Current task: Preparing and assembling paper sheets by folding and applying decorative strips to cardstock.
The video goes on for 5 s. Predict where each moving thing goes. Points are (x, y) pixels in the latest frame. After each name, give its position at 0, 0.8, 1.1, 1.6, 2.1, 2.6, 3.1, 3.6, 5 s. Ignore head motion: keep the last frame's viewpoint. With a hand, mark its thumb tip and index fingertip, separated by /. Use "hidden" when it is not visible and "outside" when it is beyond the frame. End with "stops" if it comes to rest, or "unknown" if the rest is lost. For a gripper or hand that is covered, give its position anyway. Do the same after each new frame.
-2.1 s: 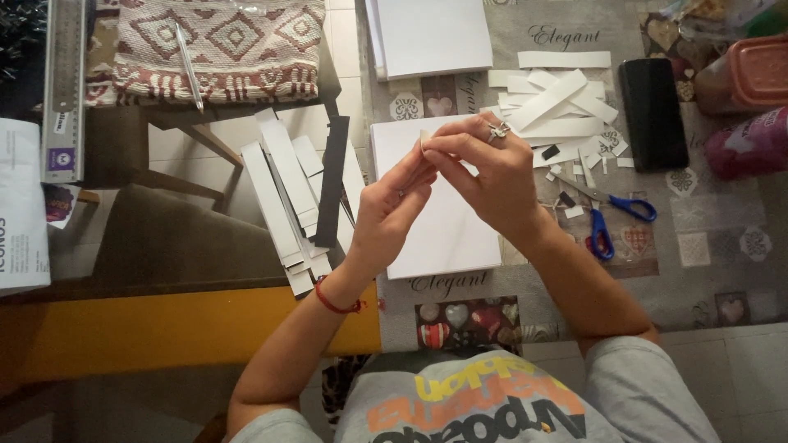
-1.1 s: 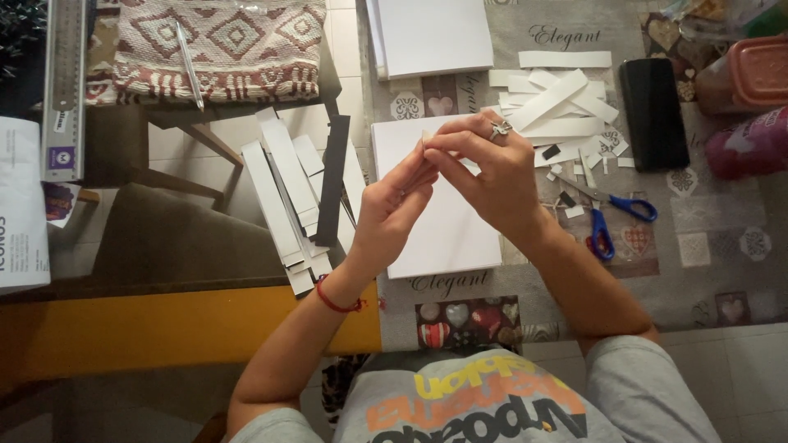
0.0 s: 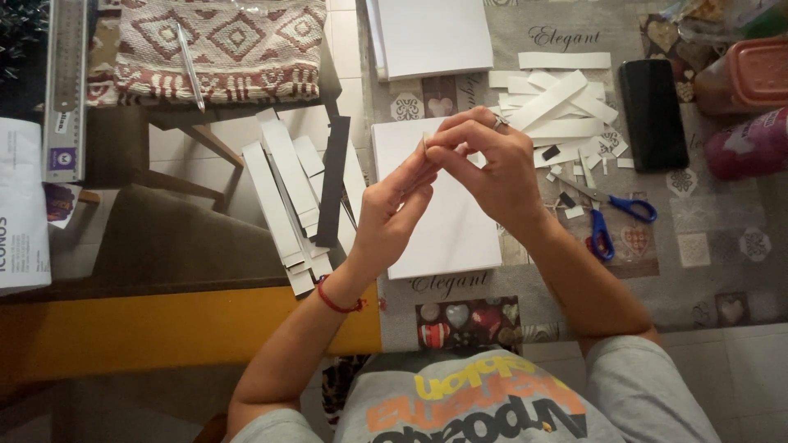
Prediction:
black adhesive strip: (430, 146) (429, 143) (433, 145) (425, 167) (448, 133) (432, 142) (437, 140) (461, 134) (432, 158)
white backing paper strip: (430, 139) (429, 137) (467, 126) (521, 111) (566, 99) (561, 103) (570, 106) stops
left hand: (431, 186)/(429, 139) (430, 189)/(421, 140) (428, 186)/(428, 142) (418, 170)/(419, 164) (383, 159)/(388, 158) (381, 158)/(386, 158) (375, 157)/(379, 159) (394, 158)/(402, 139) (381, 148)/(382, 147)
right hand: (429, 149)/(430, 143) (433, 156)/(435, 154) (434, 150)/(438, 156) (429, 166)/(434, 169) (631, 96)/(626, 93) (561, 120)/(576, 93) (486, 136)/(493, 135) (502, 140)/(503, 132) (477, 143)/(480, 148)

